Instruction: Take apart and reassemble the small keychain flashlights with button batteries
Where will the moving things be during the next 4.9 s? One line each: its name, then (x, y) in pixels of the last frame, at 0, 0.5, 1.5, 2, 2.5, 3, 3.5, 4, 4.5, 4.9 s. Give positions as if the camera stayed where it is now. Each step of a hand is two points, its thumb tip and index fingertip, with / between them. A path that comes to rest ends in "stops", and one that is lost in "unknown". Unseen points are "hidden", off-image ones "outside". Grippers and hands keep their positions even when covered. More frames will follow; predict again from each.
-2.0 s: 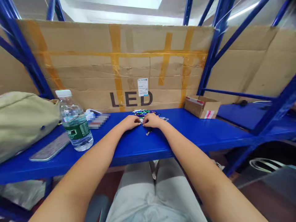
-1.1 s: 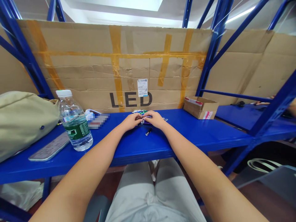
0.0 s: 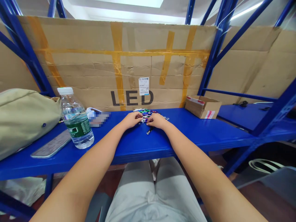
left hand: (142, 119)/(142, 118) (143, 119)/(143, 118) (143, 119)/(143, 118) (143, 118)/(143, 118) (144, 119)/(144, 119) (147, 118)/(147, 118) (147, 115)/(148, 114) (146, 116)/(147, 115) (144, 114)/(144, 113) (144, 114)/(144, 112)
right hand: (148, 124)/(147, 124) (146, 124)/(146, 124) (146, 124)/(145, 124) (147, 117)/(146, 118) (158, 120)/(157, 120) (157, 122)/(156, 123) (148, 113)/(146, 113) (149, 113)/(148, 114) (159, 116)/(157, 117) (155, 118)/(156, 119)

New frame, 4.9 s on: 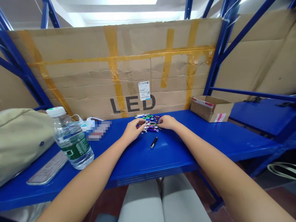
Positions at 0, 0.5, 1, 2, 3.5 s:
right hand: (159, 126)/(160, 127) (159, 124)/(158, 122) (147, 122)/(146, 121) (160, 123)/(159, 124) (152, 129)/(151, 130)

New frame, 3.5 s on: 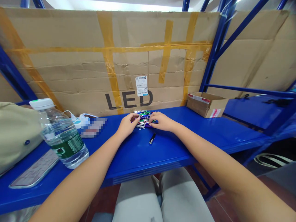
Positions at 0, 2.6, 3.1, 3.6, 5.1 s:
left hand: (140, 118)/(139, 117) (144, 123)/(145, 121) (145, 123)/(145, 121) (145, 123)/(145, 122) (143, 121)/(144, 120)

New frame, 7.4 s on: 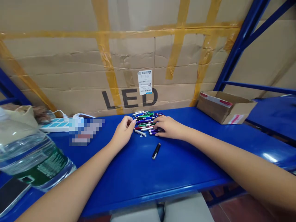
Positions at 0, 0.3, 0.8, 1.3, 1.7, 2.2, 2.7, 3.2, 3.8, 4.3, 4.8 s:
black keychain flashlight: hidden hidden hidden hidden hidden hidden hidden hidden hidden (138, 120) (130, 120)
silver flashlight barrel: (140, 133) (142, 131) (142, 133) (130, 137) (129, 139) stops
purple keychain flashlight: (154, 131) (157, 131) (158, 133) (159, 134) (160, 133) (160, 132) (160, 130) (158, 123) hidden hidden hidden
left hand: (135, 121)/(133, 124) (136, 123)/(136, 125) (141, 132)/(144, 131) (133, 134)/(134, 136) (133, 127)/(131, 128) (142, 129)/(140, 126) (148, 128)/(147, 126) (145, 128)/(147, 126) (148, 124)/(148, 125) (144, 120)/(146, 120) (139, 118)/(138, 117)
right hand: (156, 134)/(155, 131) (159, 134)/(157, 130) (160, 136)/(158, 132) (160, 137)/(160, 133) (160, 136)/(161, 133) (160, 135)/(160, 132) (161, 130)/(160, 129) (159, 124)/(156, 124) (151, 118)/(150, 119) (151, 122)/(150, 124) (146, 127)/(146, 128)

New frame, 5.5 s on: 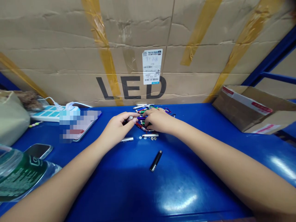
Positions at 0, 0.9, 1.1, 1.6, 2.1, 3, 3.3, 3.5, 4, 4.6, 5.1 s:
black keychain flashlight: (128, 120) (136, 125) (137, 127) (135, 125) (126, 115) (140, 133) (143, 136) (144, 137) (143, 142) hidden hidden
left hand: (138, 119)/(139, 115) (147, 126)/(145, 119) (148, 127)/(140, 125) (146, 123)/(139, 123) (133, 112)/(133, 110) (150, 130)/(152, 127) (151, 136)/(153, 132) (150, 136)/(152, 134) (150, 141)/(156, 142) (152, 153)/(159, 149) (154, 156)/(160, 150)
right hand: (148, 127)/(147, 128) (150, 119)/(147, 117) (145, 127)/(142, 126) (146, 122)/(142, 119) (152, 127)/(151, 129) (150, 128)/(146, 130) (157, 132)/(148, 132) (161, 120)/(156, 120) (157, 129)/(154, 130) (171, 113)/(172, 114) (155, 117)/(154, 117)

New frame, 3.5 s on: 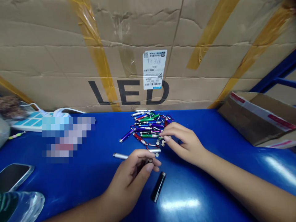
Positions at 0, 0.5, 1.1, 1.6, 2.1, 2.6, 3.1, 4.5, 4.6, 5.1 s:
black keychain flashlight: (144, 163) (144, 169) hidden hidden hidden hidden (145, 164) (148, 158) (141, 158) (149, 161)
left hand: (152, 162)/(155, 157) (153, 169)/(160, 169) (156, 186)/(164, 183) (158, 189)/(166, 187) (159, 190)/(169, 189) (159, 185)/(166, 181) (154, 164)/(155, 156) (148, 161)/(151, 157) (150, 158)/(151, 156) (151, 163)/(153, 159)
right hand: (165, 138)/(159, 138) (159, 146)/(156, 145) (175, 125)/(176, 126) (157, 127)/(155, 127) (156, 127)/(154, 128) (157, 126)/(157, 128) (157, 158)/(159, 162) (152, 156)/(158, 165) (153, 156)/(157, 162) (153, 156)/(156, 169)

